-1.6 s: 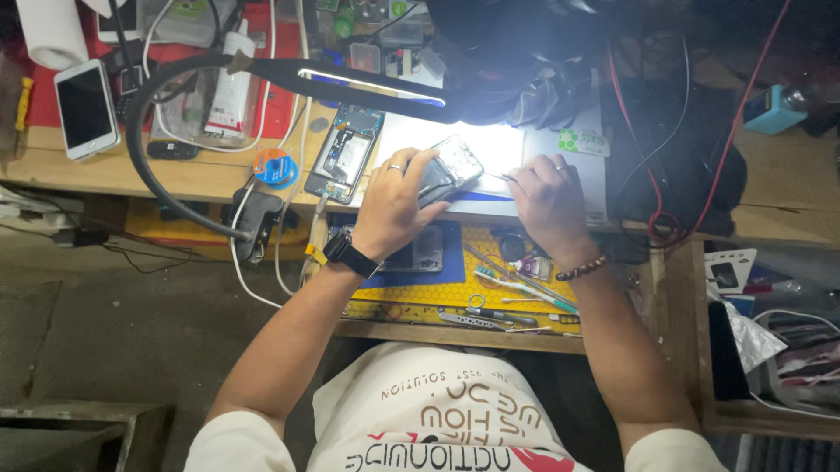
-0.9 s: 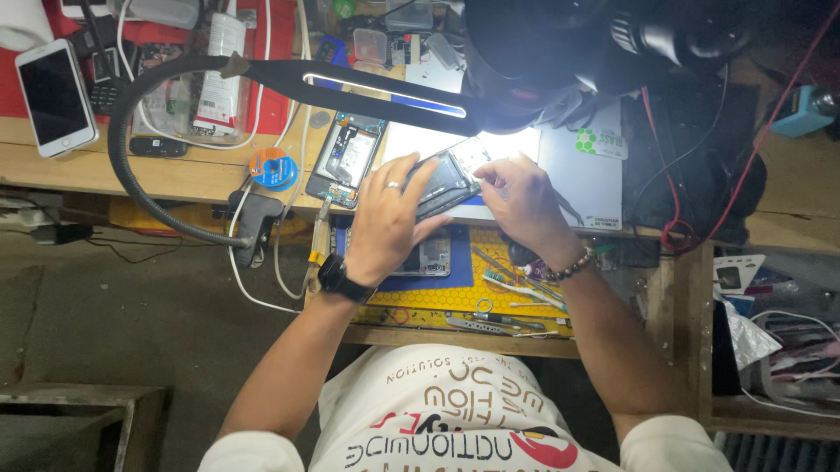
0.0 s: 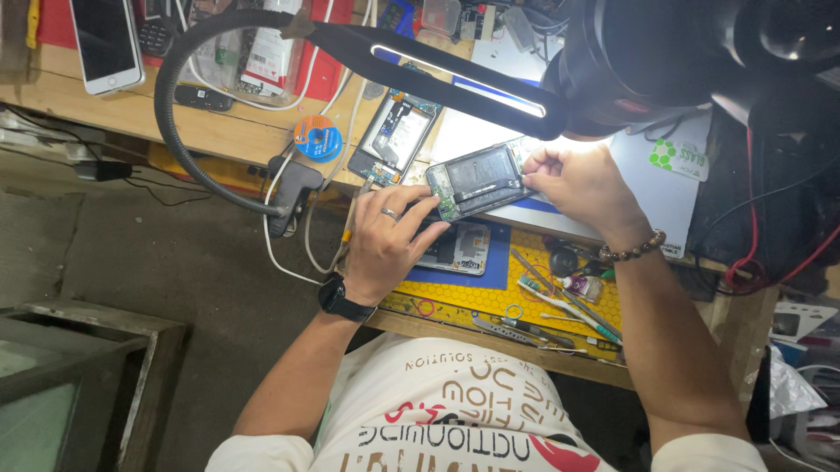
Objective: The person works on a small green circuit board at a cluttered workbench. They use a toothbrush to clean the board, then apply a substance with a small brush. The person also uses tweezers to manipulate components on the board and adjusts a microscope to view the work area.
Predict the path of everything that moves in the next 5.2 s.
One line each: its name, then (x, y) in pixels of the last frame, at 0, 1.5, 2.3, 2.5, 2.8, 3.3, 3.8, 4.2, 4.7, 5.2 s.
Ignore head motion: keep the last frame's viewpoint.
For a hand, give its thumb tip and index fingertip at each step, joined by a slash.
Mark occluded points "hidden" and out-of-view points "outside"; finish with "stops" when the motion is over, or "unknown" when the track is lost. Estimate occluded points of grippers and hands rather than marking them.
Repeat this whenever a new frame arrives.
opened black phone chassis with green mainboard: (480, 181) (491, 172) stops
right hand: (526, 177)/(529, 170) (454, 207)/(454, 197) (454, 203)/(457, 196) (454, 203)/(457, 196) (452, 202)/(457, 196) (473, 210)/(468, 187) (472, 222)/(469, 200) (461, 225)/(454, 197) stops

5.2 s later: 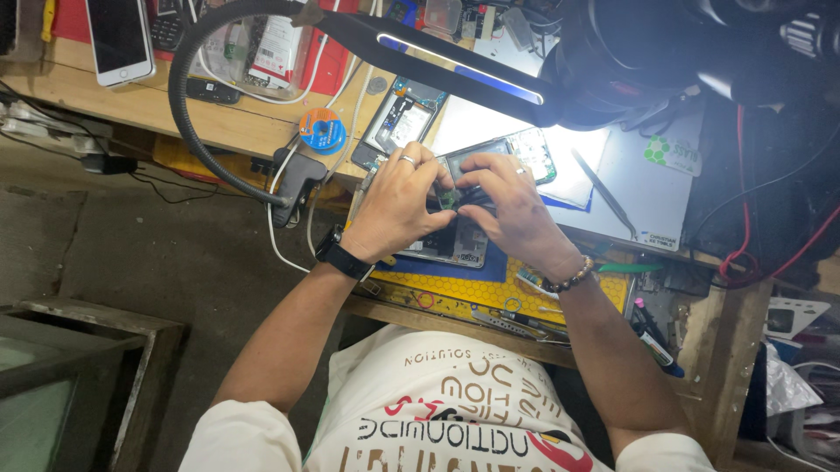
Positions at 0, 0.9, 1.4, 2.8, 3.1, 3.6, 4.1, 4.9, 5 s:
small green circuit board: (449, 199) (420, 187) (417, 185) (535, 151) (533, 148) (535, 147) (530, 158) (503, 160) (503, 160)
opened black phone chassis with green mainboard: (495, 164) (479, 170) (481, 175) (463, 277) stops
left hand: (451, 216)/(443, 186) (429, 203)/(421, 165) (429, 203)/(416, 161) (519, 154)/(528, 132) (519, 153)/(522, 134) (520, 151)/(529, 134) (514, 163)/(513, 156) (490, 165)/(492, 152) (489, 167)/(492, 153)
right hand: (463, 215)/(460, 187) (499, 204)/(503, 129) (501, 210)/(496, 142) (535, 167)/(550, 150) (544, 163)/(554, 151) (545, 160)/(553, 153) (537, 167)/(546, 164) (512, 179)/(515, 157) (512, 180)/(516, 157)

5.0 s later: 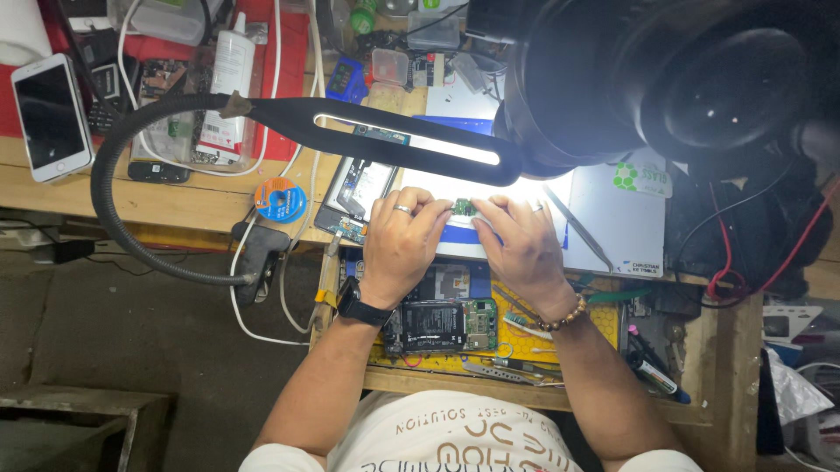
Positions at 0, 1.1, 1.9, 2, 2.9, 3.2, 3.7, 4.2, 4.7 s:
small green circuit board: (462, 207) (462, 211) (467, 213) (468, 216) (468, 224) (467, 224) (467, 223) (468, 215) (470, 210)
left hand: (449, 217)/(449, 203) (445, 221)/(445, 207) (447, 221)/(446, 213) (448, 222)/(447, 214) (453, 230)/(451, 220) (453, 230)/(451, 220) (454, 226)/(451, 218) (459, 228)/(450, 222) (467, 220)/(476, 202)
right hand: (475, 224)/(475, 202) (478, 225)/(477, 206) (480, 224)/(483, 211) (479, 223)/(485, 215) (472, 238)/(479, 218) (473, 239)/(479, 219) (472, 238)/(479, 218) (479, 226)/(482, 208) (563, 270)/(563, 261)

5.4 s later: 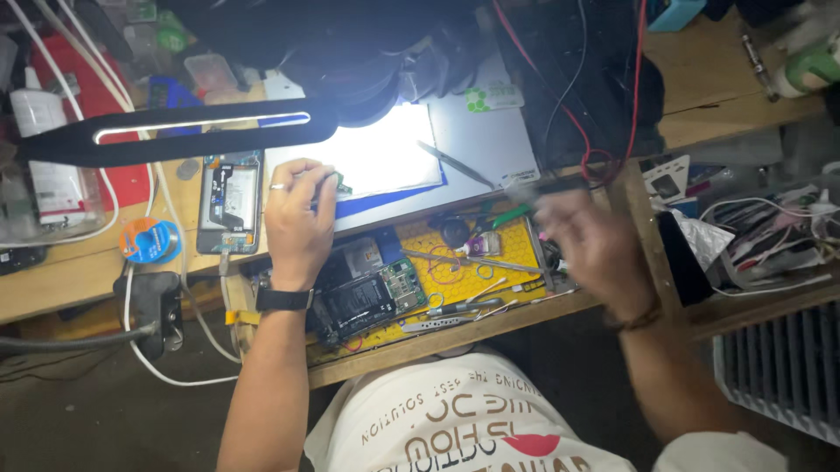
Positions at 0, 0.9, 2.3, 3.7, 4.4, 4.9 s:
small green circuit board: (337, 182) (352, 185) (343, 182) (345, 223) (350, 217) (359, 216)
white and teal toothbrush: (541, 226) outside hidden (401, 232) (402, 229) (411, 222)
left hand: (333, 180)/(330, 169) (346, 184)/(339, 180) (339, 192)/(335, 184) (345, 231)/(337, 222) (351, 230)/(344, 219) (356, 224)/(354, 207)
right hand: (555, 222)/(551, 210) (748, 7)/outside unknown

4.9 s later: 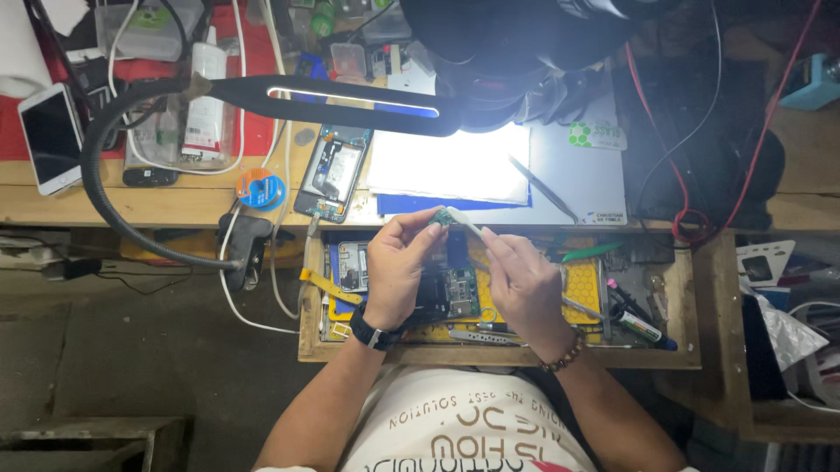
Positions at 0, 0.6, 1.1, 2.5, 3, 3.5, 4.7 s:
small green circuit board: (441, 218) (443, 215) (449, 214) (445, 162) (439, 169) (433, 176) (434, 186)
white and teal toothbrush: (483, 236) (482, 233) (478, 237) outside outside hidden (488, 198)
left hand: (437, 224)/(439, 208) (432, 222)/(436, 209) (431, 224)/(435, 213) (431, 174)/(438, 162) (432, 178)/(432, 168) (426, 186)/(423, 179) (430, 193)/(422, 175)
right hand: (488, 251)/(481, 226) (489, 251)/(480, 226) (492, 251)/(483, 228) outside outside (807, 113)/(808, 98) (499, 204)/(485, 190)

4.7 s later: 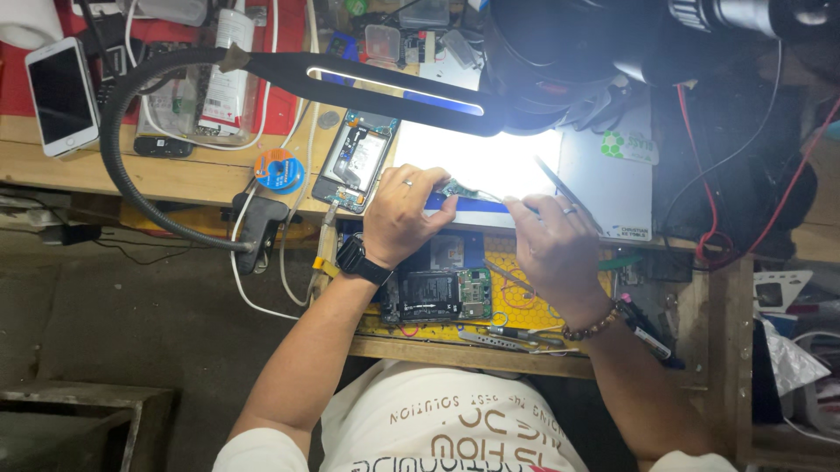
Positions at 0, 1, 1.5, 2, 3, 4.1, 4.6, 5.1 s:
small green circuit board: (455, 189) (457, 184) (456, 187) (464, 180) (460, 171) (451, 179) stops
white and teal toothbrush: (511, 206) (519, 197) (515, 203) (517, 202) (519, 195) (506, 192) stops
left hand: (450, 195)/(444, 177) (448, 197)/(439, 171) (448, 195)/(441, 176) (445, 190)/(444, 185) (441, 186)/(441, 174) stops
right hand: (521, 213)/(509, 198) (521, 212)/(505, 196) (524, 217)/(508, 196) (519, 217)/(510, 195) (517, 209)/(507, 187) (507, 207)/(493, 185) stops

